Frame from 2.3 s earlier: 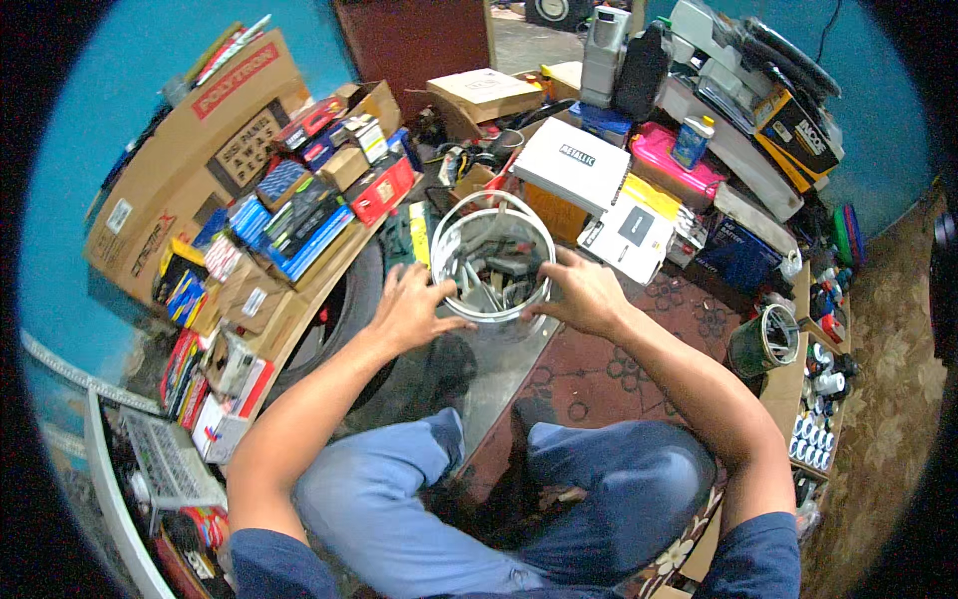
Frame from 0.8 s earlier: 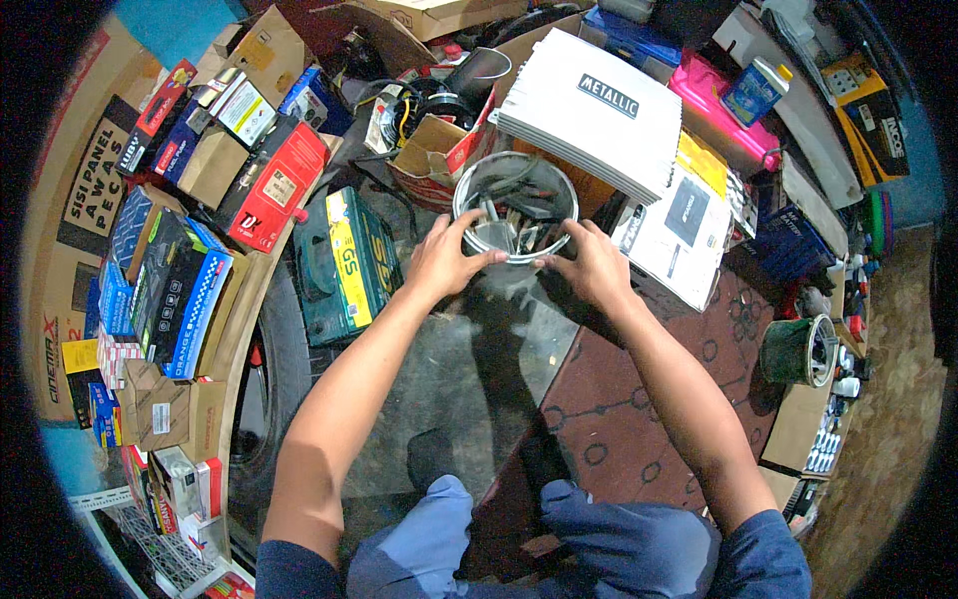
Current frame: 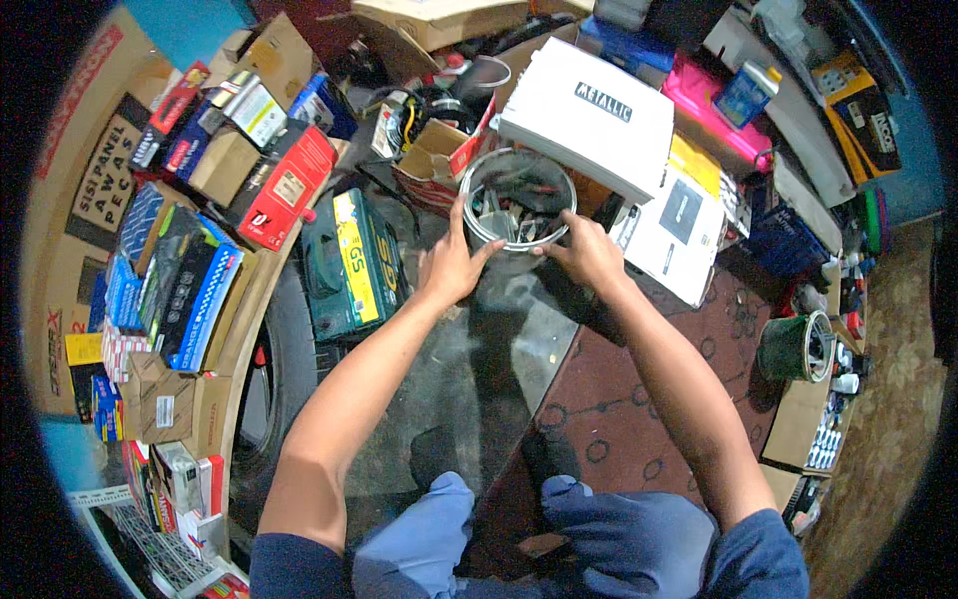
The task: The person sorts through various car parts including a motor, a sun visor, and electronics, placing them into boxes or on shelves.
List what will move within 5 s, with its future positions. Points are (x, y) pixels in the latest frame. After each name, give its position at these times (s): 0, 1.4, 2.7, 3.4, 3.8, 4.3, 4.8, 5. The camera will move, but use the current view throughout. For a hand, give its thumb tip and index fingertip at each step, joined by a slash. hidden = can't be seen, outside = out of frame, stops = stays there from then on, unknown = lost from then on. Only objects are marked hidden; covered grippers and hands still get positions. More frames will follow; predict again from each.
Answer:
clear plastic bucket of metal parts: (518, 202) (508, 226) stops
left hand: (494, 240)/(451, 195) (209, 510)/(187, 486) outside outside outside outside outside outside
right hand: (534, 253)/(561, 222) (155, 471)/(139, 429) outside outside outside outside unknown

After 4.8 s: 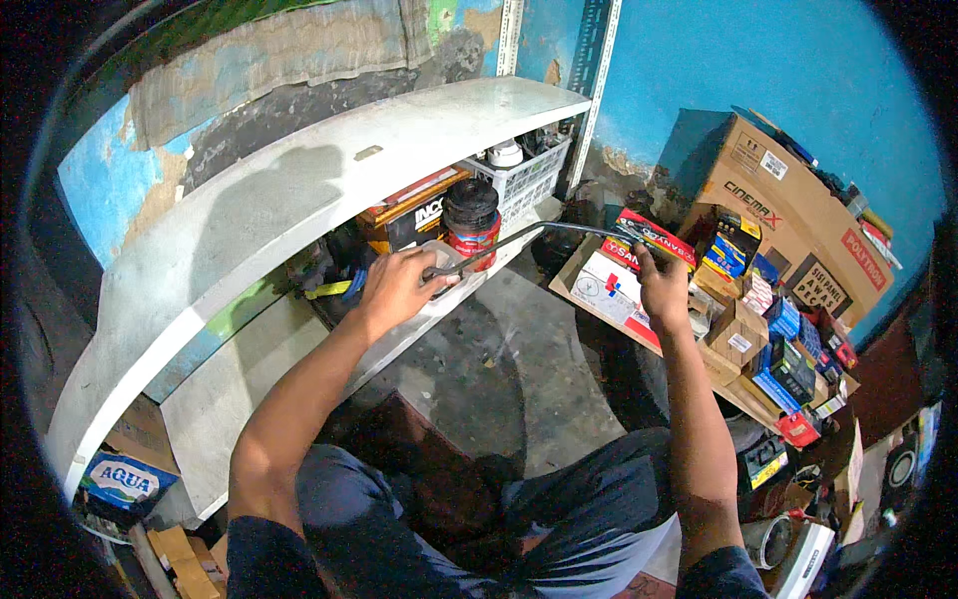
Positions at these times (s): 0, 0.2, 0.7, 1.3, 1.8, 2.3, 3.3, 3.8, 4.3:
bent black metal pipe: (542, 225) (527, 229) (539, 226) (501, 215) (200, 241) (79, 437) (149, 550) (169, 561) (181, 571)
left hand: (446, 279)/(430, 268) (435, 273)/(413, 276) (442, 258)/(417, 277) (385, 274)/(372, 272) (130, 328)/(91, 315) unknown
right hand: (637, 242)/(633, 251) (621, 248)/(619, 251) (632, 243)/(636, 241) (601, 225)/(603, 221) (371, 197)/(374, 185) (155, 368)/(155, 347) (187, 522)/(186, 511) (203, 531)/(209, 519) (201, 535)/(204, 522)

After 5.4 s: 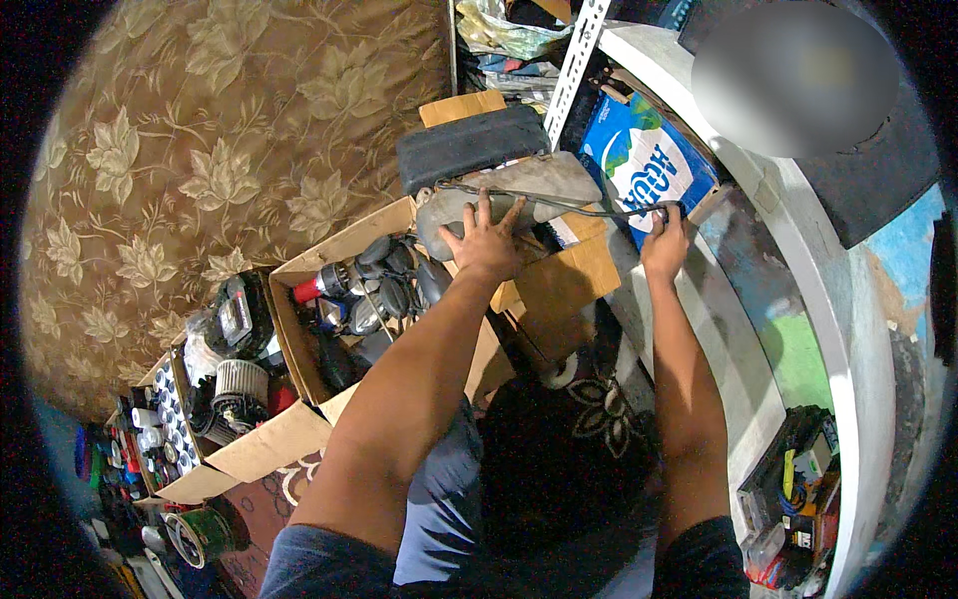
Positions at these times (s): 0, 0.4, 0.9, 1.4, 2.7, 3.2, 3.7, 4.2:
bent black metal pipe: (546, 199) (541, 213) (568, 220) stops
left hand: (521, 254)/(521, 200) (519, 253)/(516, 201) (529, 253)/(522, 200) (629, 281)/(654, 232) (755, 491)/(775, 465) (808, 448)/(799, 432) (817, 438)/(802, 441) (819, 437)/(811, 451)
right hand: (657, 217)/(667, 204) (635, 248)/(642, 233) (649, 279)/(665, 246) (736, 403)/(758, 363) (767, 528)/(776, 518) (792, 495)/(802, 488) (799, 473)/(815, 465) (803, 476)/(806, 470)

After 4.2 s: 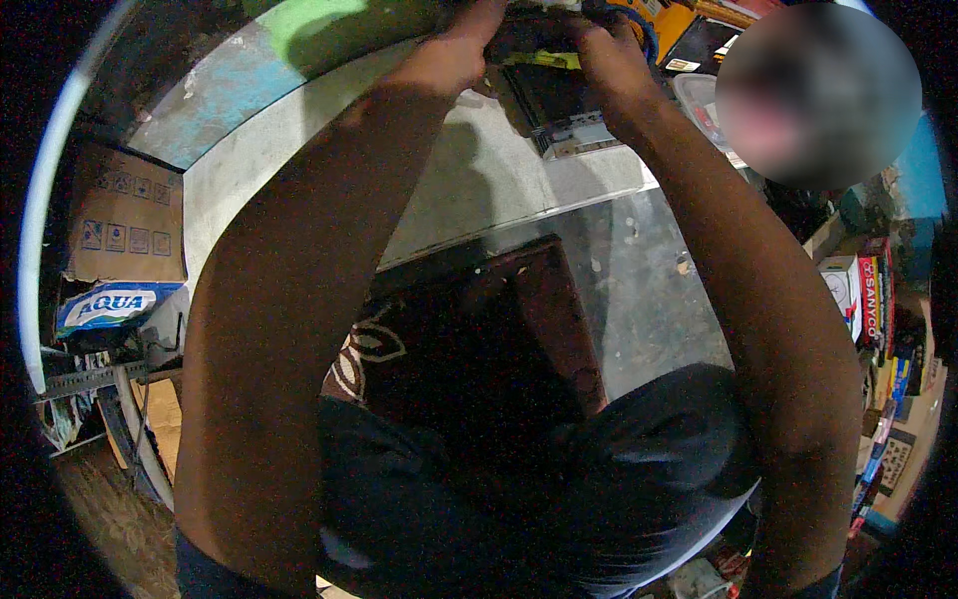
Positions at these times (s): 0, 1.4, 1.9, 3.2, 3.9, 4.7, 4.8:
gray fuse box with cream cover: (536, 18) (696, 262) (757, 277) (761, 259) (730, 258) (197, 462) (210, 462)
left hand: outside (709, 316)/(668, 163) (684, 104)/(567, 97) (565, 306)/(842, 204) (533, 380)/(574, 9) (173, 514)/(159, 489) (183, 507)/(182, 486)
right hand: (571, 20)/(572, 9) (790, 236)/(766, 187) (889, 222)/(810, 201) (885, 171)/(836, 167) (865, 148)/(807, 132) (198, 405)/(195, 367) (208, 409)/(207, 369)

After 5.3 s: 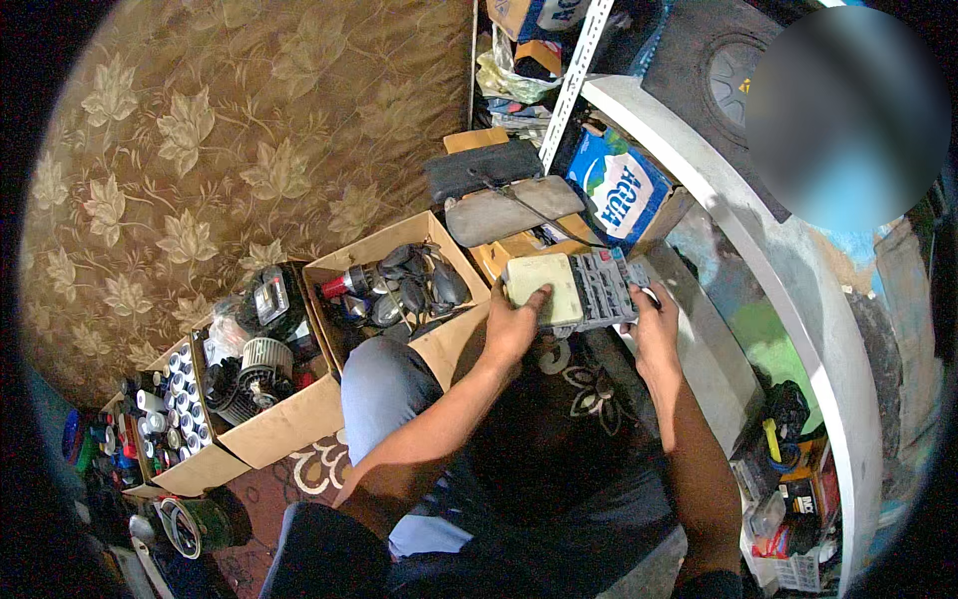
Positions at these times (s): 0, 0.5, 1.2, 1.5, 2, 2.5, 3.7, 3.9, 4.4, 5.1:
gray fuse box with cream cover: (569, 289) (549, 150) (548, 162) (533, 162) (520, 180) (512, 179) (509, 184) (511, 184) (509, 183) (507, 173)
left hand: (546, 285)/(508, 273) (533, 170)/(476, 137) (529, 172)/(500, 140) (509, 165)/(487, 148) (501, 186)/(474, 166) (500, 198)/(458, 175) (498, 217)/(459, 171) (499, 217)/(464, 172) (496, 215)/(462, 174) (523, 213)/(488, 158)
right hand: (632, 286)/(635, 277) (620, 159)/(620, 153) (573, 181)/(587, 175) (559, 192)/(575, 181) (543, 205)/(560, 189) (528, 204)/(555, 174) (543, 221)/(552, 184) (545, 219)/(553, 182) (543, 222)/(552, 183) (564, 224)/(577, 184)

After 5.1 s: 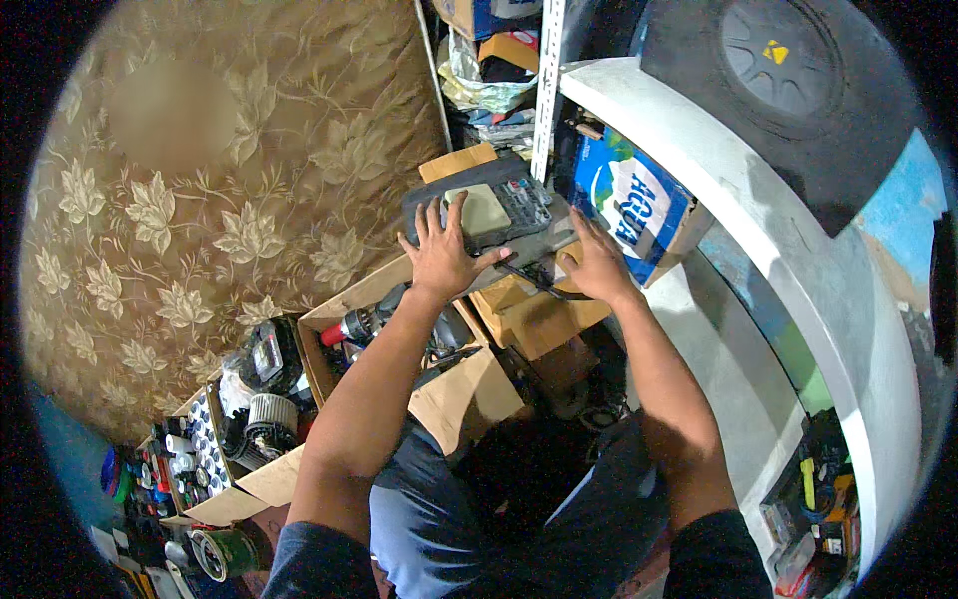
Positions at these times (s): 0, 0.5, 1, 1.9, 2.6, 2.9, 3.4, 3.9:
yellow tool with coiled blue hose: (811, 487) (811, 487) (811, 487) (811, 487) (811, 487) (809, 493) (801, 494) (796, 570)
left hand: (509, 256)/(460, 193) (537, 253)/(505, 215) (695, 308)/(680, 277) (782, 468)/(787, 438) (782, 489)/(797, 464) (779, 495)/(808, 481) (771, 498)/(804, 484) (781, 557)/(791, 552)
right hand: (567, 257)/(579, 206) (639, 304)/(649, 260) (731, 371)/(743, 348) (775, 555)/(791, 545) (796, 543)/(803, 538) (805, 509)/(824, 510) (808, 504)/(820, 504) (810, 577)/(804, 579)

